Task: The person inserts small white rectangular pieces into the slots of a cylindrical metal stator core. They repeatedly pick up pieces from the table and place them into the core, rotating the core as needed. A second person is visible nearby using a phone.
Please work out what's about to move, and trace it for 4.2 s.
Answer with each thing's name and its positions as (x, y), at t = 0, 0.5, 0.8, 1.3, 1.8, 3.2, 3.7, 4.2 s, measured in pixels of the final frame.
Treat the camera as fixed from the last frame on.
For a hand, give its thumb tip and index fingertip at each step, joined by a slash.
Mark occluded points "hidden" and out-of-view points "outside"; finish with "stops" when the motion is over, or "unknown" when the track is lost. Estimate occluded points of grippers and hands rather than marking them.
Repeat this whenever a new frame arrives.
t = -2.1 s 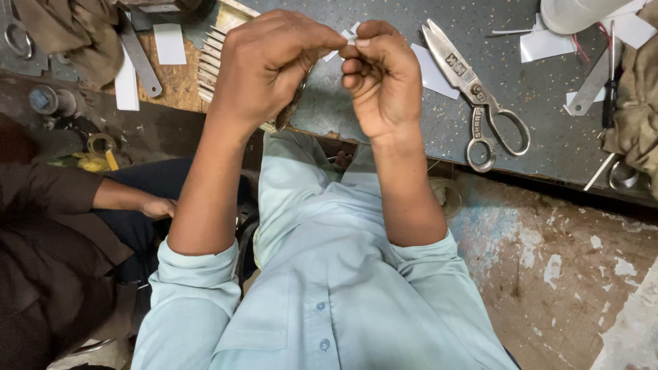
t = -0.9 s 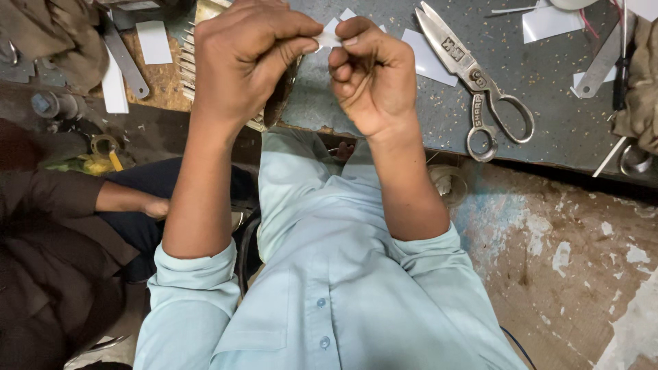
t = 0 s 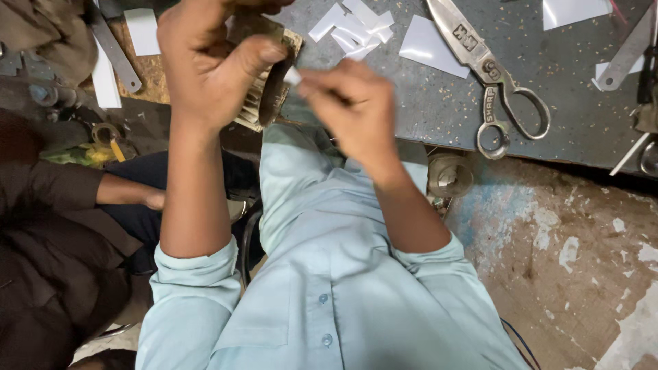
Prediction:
left hand: (283, 47)/(271, 7) (229, 93)/(225, 36) (221, 91)/(220, 32) (222, 94)/(225, 36) (207, 94)/(209, 34) (242, 13)/(223, 18) (253, 8)/(234, 35) outside/(272, 7)
right hand: (302, 90)/(302, 71) (277, 112)/(273, 97) (275, 105)/(279, 96) (280, 107)/(281, 94) (277, 101)/(279, 91) unknown

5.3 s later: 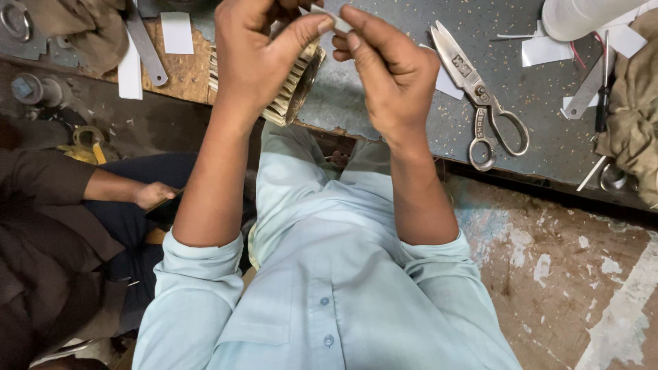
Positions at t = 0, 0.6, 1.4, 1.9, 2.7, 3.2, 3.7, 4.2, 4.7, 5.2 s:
cream finned cylindrical stator core: (283, 78) (283, 78) (283, 78) (283, 78) (283, 78) (273, 31) (272, 19) (287, 33) stops
small white insulation strip: (331, 20) (358, 27) (347, 38) (343, 40) (370, 75) (349, 92) (343, 84) (333, 72) (322, 59) (312, 56)
left hand: (321, 19)/(309, 10) (328, 30)/(336, 20) (316, 38)/(322, 25) (321, 38)/(327, 23) (295, 122)/(197, 74) (289, 56)/outside (287, 81)/outside (291, 42)/outside stops
right hand: (353, 36)/(351, 11) (376, 34)/(365, 13) (365, 48)/(356, 25) (346, 59)/(351, 21) (370, 90)/(376, 70) (356, 103)/(359, 85) (349, 97)/(351, 78) (313, 68)/(316, 54) (320, 70)/(330, 44) (319, 67)/(323, 55)

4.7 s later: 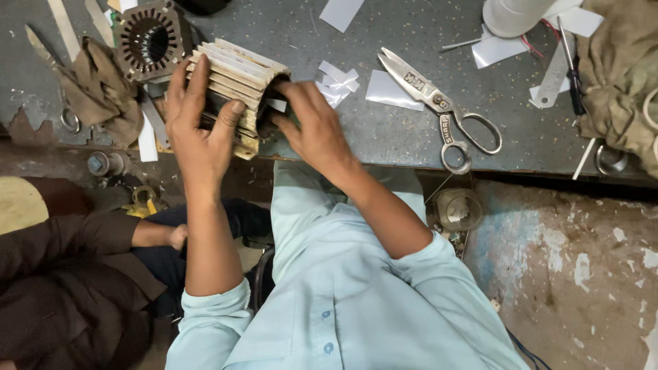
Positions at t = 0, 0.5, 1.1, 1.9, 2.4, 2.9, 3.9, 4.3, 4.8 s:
cream finned cylindrical stator core: (234, 95) (232, 95) (227, 100) (244, 137) stops
small white insulation strip: hidden hidden hidden (334, 80) (280, 91) (268, 80) (281, 89) (268, 88) (281, 98)
left hand: (243, 102)/(201, 59) (242, 104)/(200, 61) (254, 112)/(196, 57) (257, 89)/(241, 56) (272, 96)/(267, 85) (248, 80)/(245, 62) (263, 98)/(262, 81) (246, 92)/(251, 79) (265, 97)/(262, 87)
right hand: (278, 114)/(280, 92) (278, 111)/(278, 101) (287, 102)/(287, 94) (338, 90)/(347, 78) (290, 94)/(290, 83) (291, 89)/(283, 75) (306, 85)/(296, 74) (295, 92)/(283, 79) (300, 95)/(290, 84)

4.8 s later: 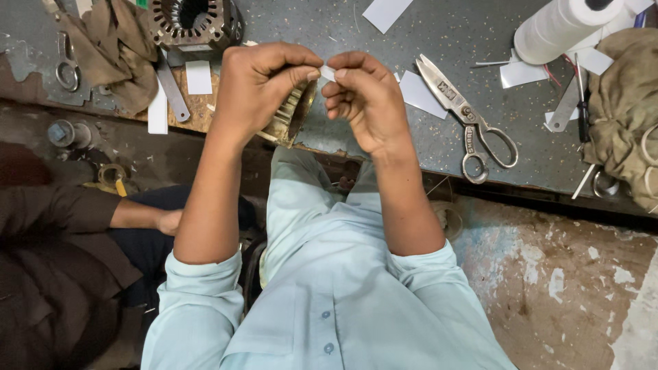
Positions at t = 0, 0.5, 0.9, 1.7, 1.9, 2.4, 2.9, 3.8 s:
small white insulation strip: (327, 73) (323, 80) (315, 93) (302, 112) hidden hidden hidden hidden
left hand: (315, 67)/(315, 57) (317, 75)/(319, 61) (320, 74)/(317, 44) (322, 76)/(319, 48) (322, 80)/(320, 50) (320, 82)/(320, 49) (314, 81)/(316, 50) (391, 54)/(397, 32)
right hand: (343, 74)/(334, 61) (330, 85)/(331, 72) (307, 111)/(308, 103) (301, 120)/(308, 102) (305, 121)/(307, 109) (302, 119)/(304, 112) (303, 117)/(303, 109) (371, 71)/(378, 70)

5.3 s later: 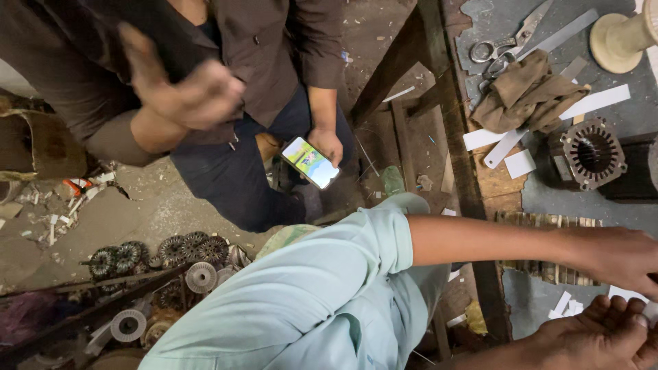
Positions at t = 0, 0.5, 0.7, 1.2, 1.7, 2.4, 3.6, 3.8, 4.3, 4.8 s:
cream finned cylindrical stator core: (550, 247) (550, 247) (550, 247) (550, 247) (550, 247) (573, 231) (557, 220) (555, 218) (548, 211) (544, 210)
small white insulation strip: hidden hidden hidden (587, 266) (562, 260) hidden hidden hidden hidden hidden
left hand: outside (622, 296)/(633, 302) (614, 291)/(623, 289) (593, 256)/(601, 253) (583, 261)/(591, 258) (599, 266)/(612, 258) (591, 262)/(607, 257) (591, 263)/(606, 256) (590, 261)/(601, 248) (598, 260)/(609, 249)
right hand: (640, 322)/(650, 312) (621, 306)/(626, 300) (600, 294)/(606, 293) (574, 259)/(596, 258) (543, 255)/(554, 255) (513, 218)/(523, 215) (514, 222)/(530, 222) (511, 216)/(525, 216) (513, 214)/(525, 212) (525, 230)/(536, 230)

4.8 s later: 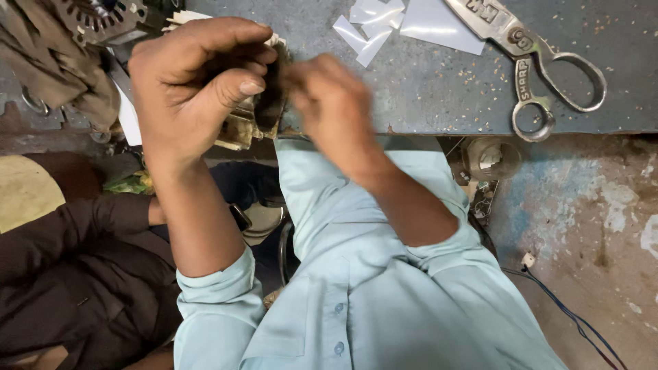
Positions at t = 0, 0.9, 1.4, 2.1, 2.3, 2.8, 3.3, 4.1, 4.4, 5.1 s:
small white insulation strip: (373, 47) (349, 84) (351, 76) (278, 55) (273, 59) (268, 71) (255, 46) (275, 66) (262, 81) hidden
left hand: (263, 72)/(254, 32) (257, 75)/(247, 40) (260, 69)/(248, 38) (250, 59)/(245, 44) (256, 64)/(249, 44) (257, 73)/(254, 55) (226, 51)/(224, 31) (251, 64)/(245, 49) (253, 74)/(250, 64) (239, 85)/(218, 22)
right hand: (297, 82)/(295, 65) (378, 75)/(356, 62) (362, 73)/(373, 54) (296, 51)/(285, 26) (294, 52)/(284, 23) (290, 61)/(283, 52) (286, 49)/(276, 14) (294, 63)/(280, 44) (270, 91)/(263, 61) (272, 95)/(267, 82)

